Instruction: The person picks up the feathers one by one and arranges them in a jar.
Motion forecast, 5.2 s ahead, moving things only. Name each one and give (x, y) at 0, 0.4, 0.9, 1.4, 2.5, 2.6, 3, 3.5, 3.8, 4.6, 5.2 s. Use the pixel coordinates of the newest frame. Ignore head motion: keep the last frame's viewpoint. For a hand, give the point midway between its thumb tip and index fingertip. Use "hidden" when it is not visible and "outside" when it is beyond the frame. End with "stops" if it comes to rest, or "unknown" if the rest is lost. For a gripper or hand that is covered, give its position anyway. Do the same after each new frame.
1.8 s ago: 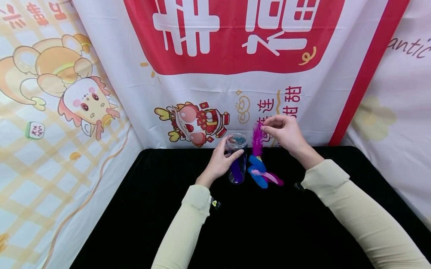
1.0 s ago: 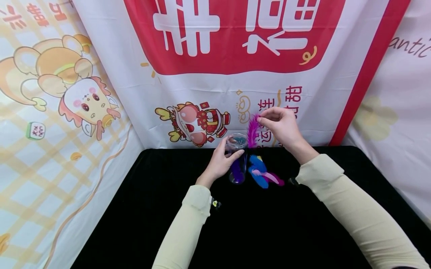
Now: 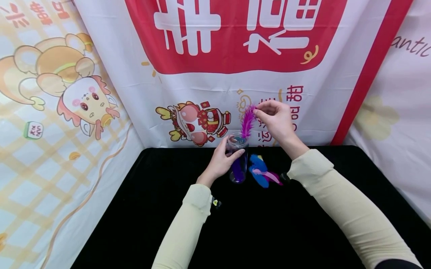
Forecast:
fluffy magenta feather: (247, 123) (247, 123) (247, 128) (247, 132) (243, 141) (243, 141) (241, 142) (239, 144) (237, 170) stops
right hand: (251, 110) (253, 112) (251, 116) (251, 123) (247, 134) (246, 135) (242, 135) (239, 136) (240, 136) (247, 137) (253, 140)

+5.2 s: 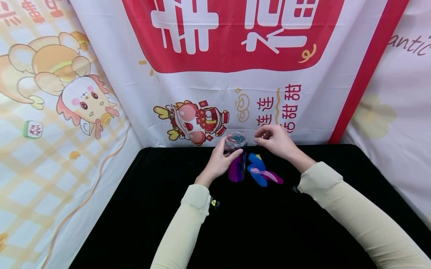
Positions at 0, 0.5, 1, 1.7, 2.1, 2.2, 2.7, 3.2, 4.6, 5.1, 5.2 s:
right hand: (251, 139) (256, 142) (259, 146) (263, 153) (263, 156) (263, 158) (263, 162) (262, 166) (260, 168) (263, 166) (264, 165)

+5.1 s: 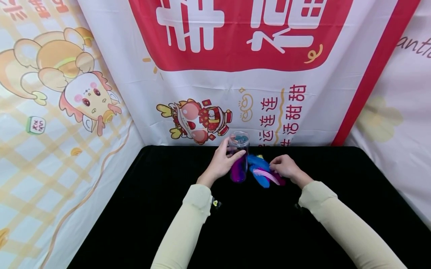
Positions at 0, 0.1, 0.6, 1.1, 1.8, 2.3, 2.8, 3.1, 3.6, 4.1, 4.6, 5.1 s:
blue feather: (259, 162) (258, 162) (258, 163) (258, 163) (258, 163) (258, 162) (258, 161) (259, 160) (259, 163) (258, 160) (257, 156) (255, 152)
right hand: (266, 166) (266, 166) (263, 168) (264, 167) (261, 169) (263, 168) (264, 166) (266, 165) (266, 167) (265, 164) (263, 154) (260, 145)

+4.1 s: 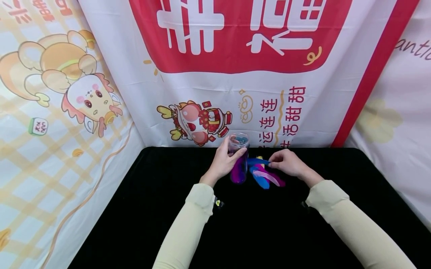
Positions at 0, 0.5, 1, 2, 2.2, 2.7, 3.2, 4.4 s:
blue feather: (258, 161) (257, 157) (255, 152) (254, 145) (254, 143) (255, 138) (254, 132) (248, 125)
right hand: (265, 165) (263, 155) (260, 146) (254, 134) (255, 132) (256, 127) (257, 120) (252, 114)

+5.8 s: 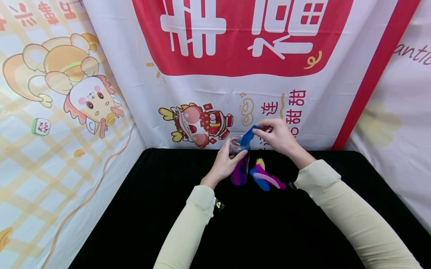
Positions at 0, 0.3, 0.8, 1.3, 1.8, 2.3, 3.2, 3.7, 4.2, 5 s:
blue feather: (246, 138) (246, 140) (245, 141) (244, 142) (243, 144) (242, 146) (240, 172) stops
right hand: (249, 130) (249, 133) (245, 134) (244, 134) (242, 138) (242, 141) (244, 138) (247, 138) (250, 141) (256, 148)

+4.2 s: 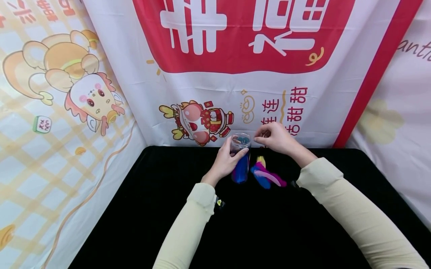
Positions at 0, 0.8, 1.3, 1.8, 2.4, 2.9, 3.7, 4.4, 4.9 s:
right hand: (251, 139) (257, 146) (261, 151) (265, 156) (268, 163) (270, 167) (271, 175) (270, 182) (271, 183)

